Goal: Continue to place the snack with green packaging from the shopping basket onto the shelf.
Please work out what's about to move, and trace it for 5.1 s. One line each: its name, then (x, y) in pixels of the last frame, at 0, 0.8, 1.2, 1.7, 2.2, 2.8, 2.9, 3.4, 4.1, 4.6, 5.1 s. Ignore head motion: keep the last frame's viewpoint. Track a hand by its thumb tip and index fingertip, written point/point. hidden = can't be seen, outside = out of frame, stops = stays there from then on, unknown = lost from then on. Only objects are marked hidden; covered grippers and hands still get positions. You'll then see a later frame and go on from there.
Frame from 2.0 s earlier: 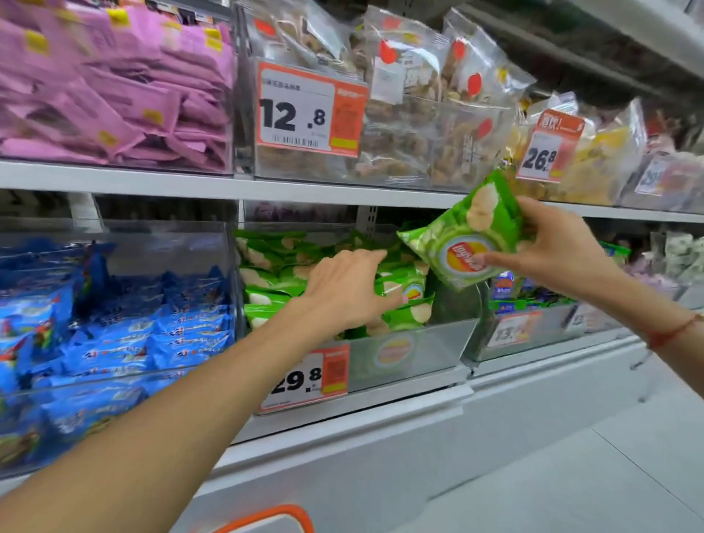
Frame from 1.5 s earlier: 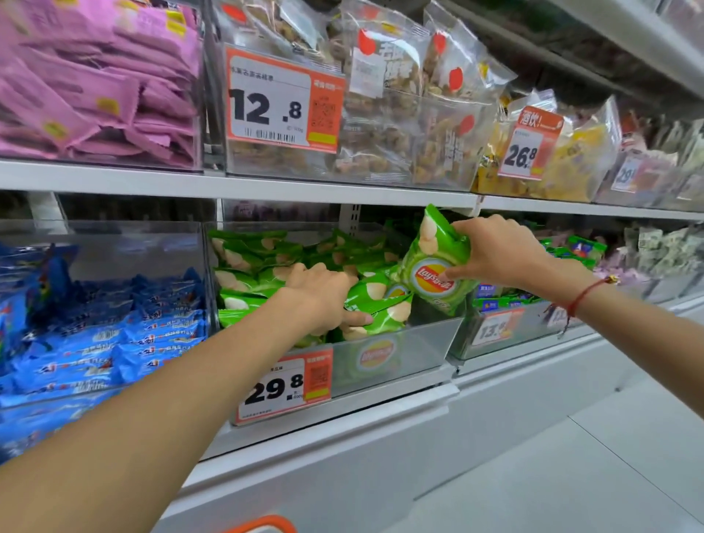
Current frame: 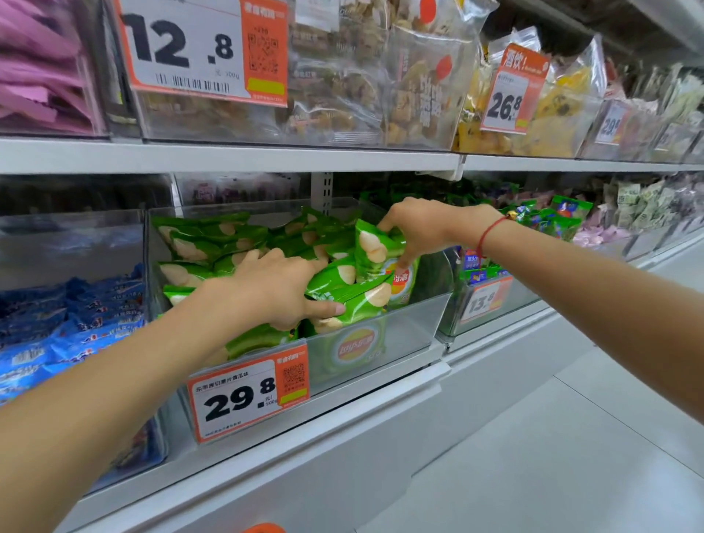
green Lay's chip bag: (385, 264) (392, 278) (391, 281) (402, 298) stops
green Lay's chip bag: hidden hidden hidden hidden hidden outside outside outside (151, 422) (436, 249) (431, 242)
left hand: (348, 300)/(333, 252) (349, 305)/(332, 257) (347, 302)/(330, 258) (113, 420)/(128, 395) outside outside outside outside (186, 359)/(173, 371) (373, 311)/(354, 266) (351, 309)/(356, 276)
right hand: (394, 272)/(379, 231) (374, 273)/(368, 250) (386, 277)/(367, 253) (225, 400)/(202, 389) outside outside outside outside (247, 377)/(223, 288) (444, 258)/(440, 216) (444, 252)/(427, 216)

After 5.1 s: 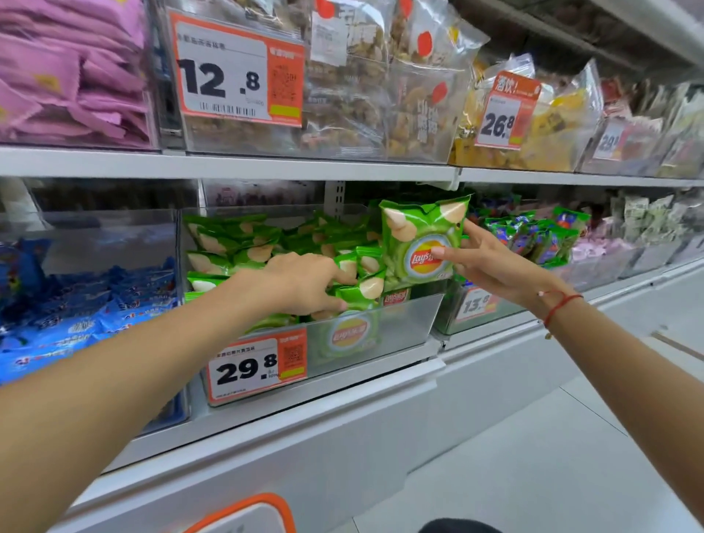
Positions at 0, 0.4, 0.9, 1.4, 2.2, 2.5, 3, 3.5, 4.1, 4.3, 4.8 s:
green Lay's chip bag: (424, 244) (461, 219) (430, 246) (423, 249) (410, 267) (409, 269) (415, 270) (412, 286) (407, 300) (400, 301) (400, 301)
left hand: (352, 301)/(358, 273) (354, 303)/(361, 270) (356, 303)/(361, 267) (386, 286)/(351, 284) (376, 280)/(342, 281) (376, 278)/(344, 280) (395, 253)/(381, 229) (404, 269)/(387, 263) (388, 270)/(384, 269) (353, 263)/(373, 249) (339, 301)/(351, 295)
right hand: (436, 254)/(425, 222) (471, 222)/(457, 219) (442, 262)/(469, 202) (418, 262)/(420, 207) (413, 289)/(390, 241) (418, 293)/(391, 252) (407, 269)/(395, 220) (404, 279)/(403, 260) (407, 292)/(406, 280) (411, 285)/(394, 253) (389, 290)/(378, 271)

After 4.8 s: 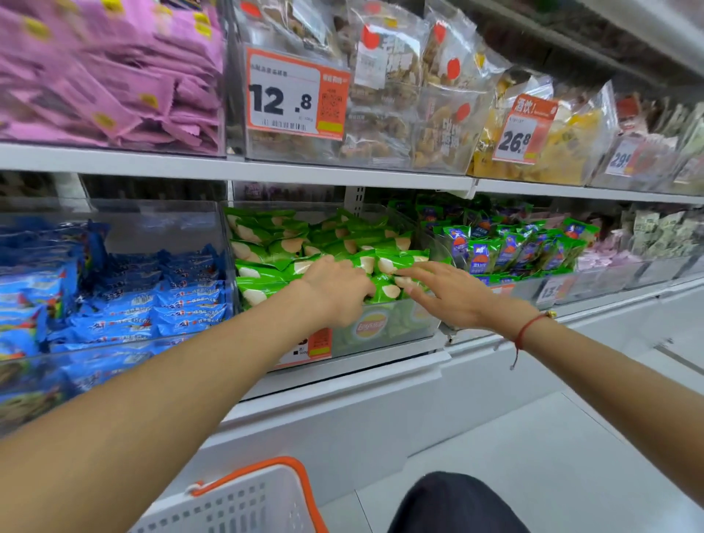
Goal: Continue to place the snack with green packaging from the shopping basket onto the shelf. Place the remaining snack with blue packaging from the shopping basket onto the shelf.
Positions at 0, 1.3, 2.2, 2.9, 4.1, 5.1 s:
blue cookie packet: hidden outside outside (20, 450) (124, 238) (127, 238)
left hand: (362, 292)/(372, 288) outside outside outside/(0, 457) outside/(9, 273) outside/(10, 271)
right hand: (406, 285)/(396, 268) outside outside (33, 451)/(28, 411) (119, 241)/(130, 220) (127, 227)/(131, 225)

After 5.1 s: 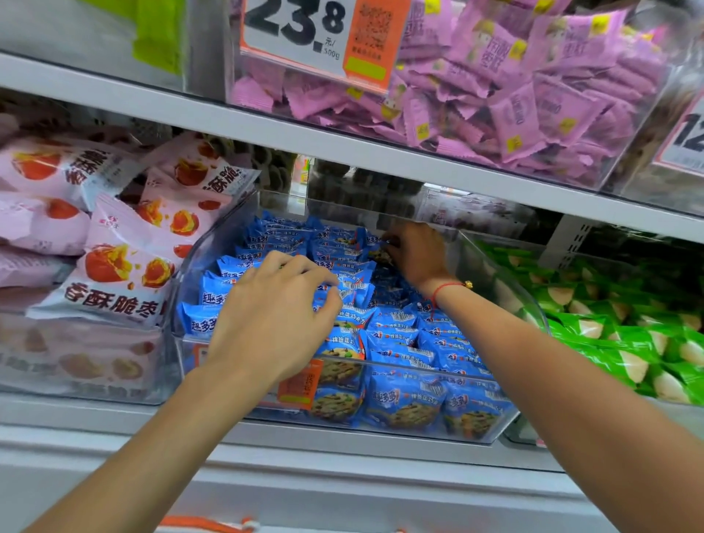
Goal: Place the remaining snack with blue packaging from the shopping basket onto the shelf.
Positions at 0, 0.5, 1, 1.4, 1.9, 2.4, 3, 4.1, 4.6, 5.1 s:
blue cookie packet: outside outside outside outside outside outside outside (439, 277) (387, 260) (384, 256)
left hand: (338, 280)/(341, 268) (338, 279)/(341, 269) (345, 291)/(329, 279) (347, 418)/(345, 410) outside outside outside (340, 292)/(342, 281) (334, 290)/(341, 285) (332, 294)/(339, 292)
right hand: (384, 240)/(383, 239) (386, 250)/(373, 238) (415, 296)/(408, 274) (411, 467)/(412, 461) outside outside outside (432, 269)/(443, 257) (386, 257)/(379, 240) (394, 257)/(376, 231)

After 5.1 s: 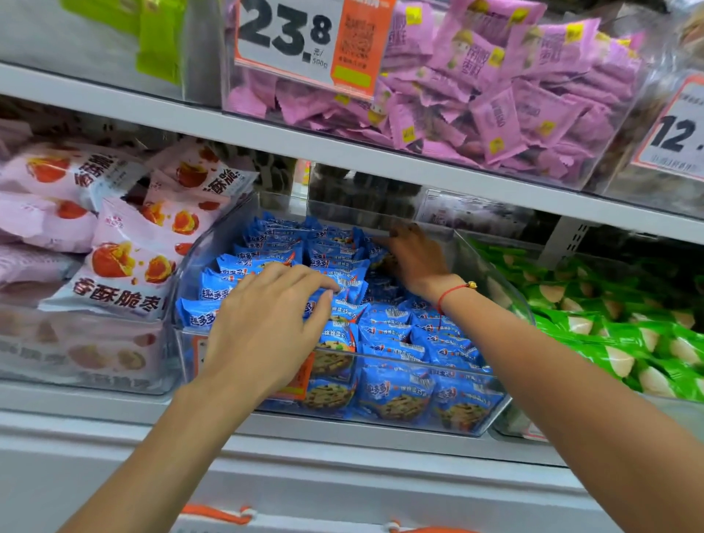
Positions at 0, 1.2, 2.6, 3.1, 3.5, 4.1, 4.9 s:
blue cookie packet: hidden hidden outside outside outside (417, 284) (379, 265)
left hand: (325, 290)/(333, 289) (337, 292)/(334, 285) outside outside outside (341, 281)/(338, 277) (314, 295)/(316, 296)
right hand: (390, 256)/(373, 231) (394, 352)/(396, 336) outside outside (357, 466)/(371, 496) (425, 307)/(436, 285) (380, 269)/(374, 232)

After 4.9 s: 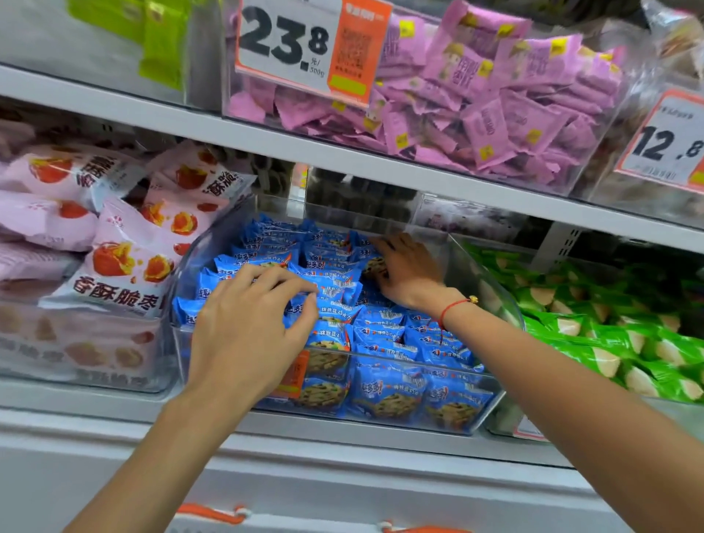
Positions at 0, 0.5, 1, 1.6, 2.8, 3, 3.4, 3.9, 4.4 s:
blue cookie packet: outside outside outside outside outside outside (384, 404) (402, 267) (379, 273)
left hand: (309, 295)/(311, 297) (312, 295)/(314, 296) (318, 290)/(310, 281) outside outside (297, 509)/(287, 532) (374, 370)/(340, 390) (304, 296)/(305, 298) (302, 296)/(306, 294)
right hand: (375, 271)/(370, 235) (377, 280)/(373, 237) (379, 357)/(390, 342) outside outside (318, 519)/(307, 499) (379, 403)/(367, 357) (400, 266)/(407, 246) (378, 266)/(371, 247)

